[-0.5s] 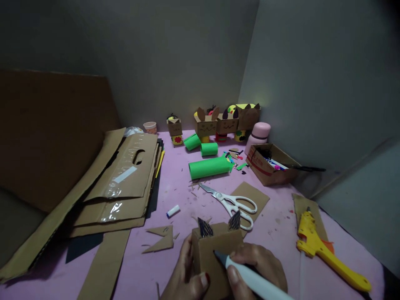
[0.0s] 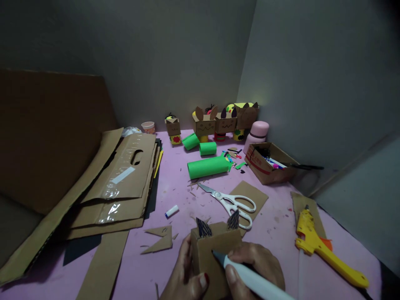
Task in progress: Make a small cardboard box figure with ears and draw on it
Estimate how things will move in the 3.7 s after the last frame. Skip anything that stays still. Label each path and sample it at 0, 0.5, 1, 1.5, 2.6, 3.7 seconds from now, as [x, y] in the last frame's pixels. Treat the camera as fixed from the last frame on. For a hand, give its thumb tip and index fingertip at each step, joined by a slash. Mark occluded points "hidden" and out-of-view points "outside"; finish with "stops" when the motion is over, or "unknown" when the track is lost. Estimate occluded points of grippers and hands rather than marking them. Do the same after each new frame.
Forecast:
white marker pen: [256, 282] [255, 281] [256, 281] [263, 281] [293, 272] [281, 268]
left hand: [203, 273]/[201, 228] [203, 273]/[199, 229] [203, 274]/[199, 229] [201, 272]/[200, 230] [196, 265]/[194, 226] unknown
right hand: [234, 263]/[232, 269] [234, 262]/[232, 267] [234, 263]/[231, 267] [238, 262]/[236, 264] [247, 245]/[246, 253] [245, 247]/[246, 255]

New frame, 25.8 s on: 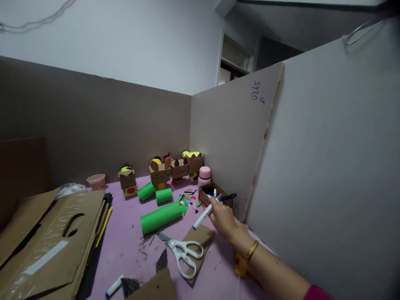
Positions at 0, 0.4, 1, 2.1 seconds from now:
white marker pen: [206, 213] [218, 271] outside outside
right hand: [212, 210]/[208, 205] [189, 265]/[182, 261] outside outside

